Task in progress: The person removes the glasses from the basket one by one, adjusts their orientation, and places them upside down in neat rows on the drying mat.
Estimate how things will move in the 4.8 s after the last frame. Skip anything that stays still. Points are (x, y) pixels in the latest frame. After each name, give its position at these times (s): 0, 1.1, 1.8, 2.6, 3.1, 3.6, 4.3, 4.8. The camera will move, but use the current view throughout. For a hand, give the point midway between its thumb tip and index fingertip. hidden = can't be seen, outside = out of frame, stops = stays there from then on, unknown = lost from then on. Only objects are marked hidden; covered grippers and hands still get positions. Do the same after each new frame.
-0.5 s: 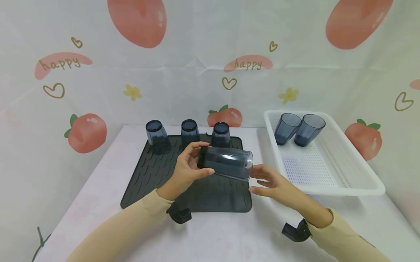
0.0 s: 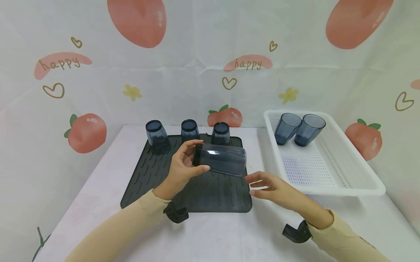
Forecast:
blue translucent drinking glass: (220, 159) (199, 162) (184, 158) (158, 159) (150, 158) (145, 160) (146, 164) (146, 165)
left hand: (204, 155) (192, 155) (178, 149) (151, 149) (142, 149) (138, 150) (140, 153) (140, 155)

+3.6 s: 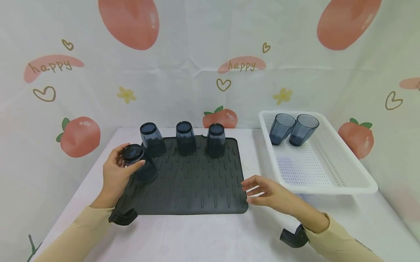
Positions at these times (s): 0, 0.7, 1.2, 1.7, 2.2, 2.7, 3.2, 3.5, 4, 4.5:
left hand: (133, 153) (134, 156) (134, 157) (135, 158) (134, 158) (134, 158) (134, 158) (134, 158) (132, 154) (125, 145)

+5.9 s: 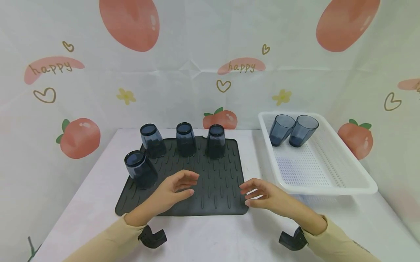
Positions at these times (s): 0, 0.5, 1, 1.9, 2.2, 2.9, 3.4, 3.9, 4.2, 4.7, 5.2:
left hand: (194, 185) (201, 192) (202, 200) stops
right hand: (241, 197) (241, 197) (241, 192) (273, 120) (292, 96) (315, 98) (316, 112) (310, 121) stops

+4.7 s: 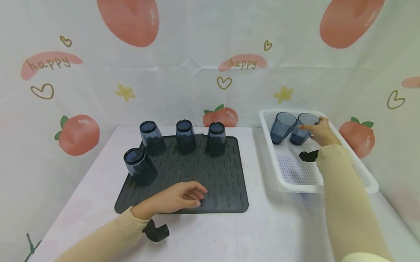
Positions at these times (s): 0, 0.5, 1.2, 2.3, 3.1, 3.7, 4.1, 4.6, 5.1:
blue translucent drinking glass: (304, 128) (304, 129) (304, 132) (314, 129) (315, 120) (303, 115) (289, 121) (276, 129) (262, 140)
right hand: (310, 121) (309, 120) (309, 124) (322, 117) (325, 107) (314, 106) (298, 110) (284, 119) (270, 132)

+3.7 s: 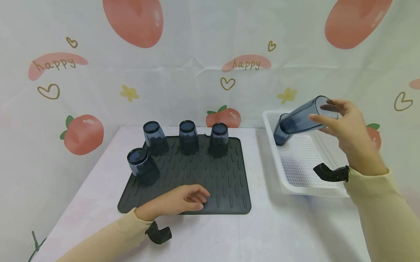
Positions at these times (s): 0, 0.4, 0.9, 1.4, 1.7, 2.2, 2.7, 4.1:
blue translucent drinking glass: (308, 116) (293, 122) (279, 130) (266, 141) (256, 150) (246, 164) (240, 171) (232, 172)
right hand: (319, 107) (302, 111) (288, 121) (274, 133) (264, 143) (252, 158) (247, 166) (242, 167)

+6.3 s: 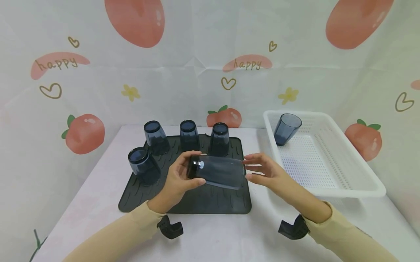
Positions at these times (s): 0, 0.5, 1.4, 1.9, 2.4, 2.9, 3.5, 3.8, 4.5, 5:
blue translucent drinking glass: (218, 171) (208, 169) (196, 166) (193, 168) (192, 169) (192, 170) (187, 169) (185, 170) (183, 170) (182, 171)
left hand: (201, 168) (192, 165) (184, 164) (186, 166) (185, 163) (185, 163) (183, 160) (182, 160) (179, 160) (178, 161)
right hand: (244, 168) (242, 185) (238, 195) stops

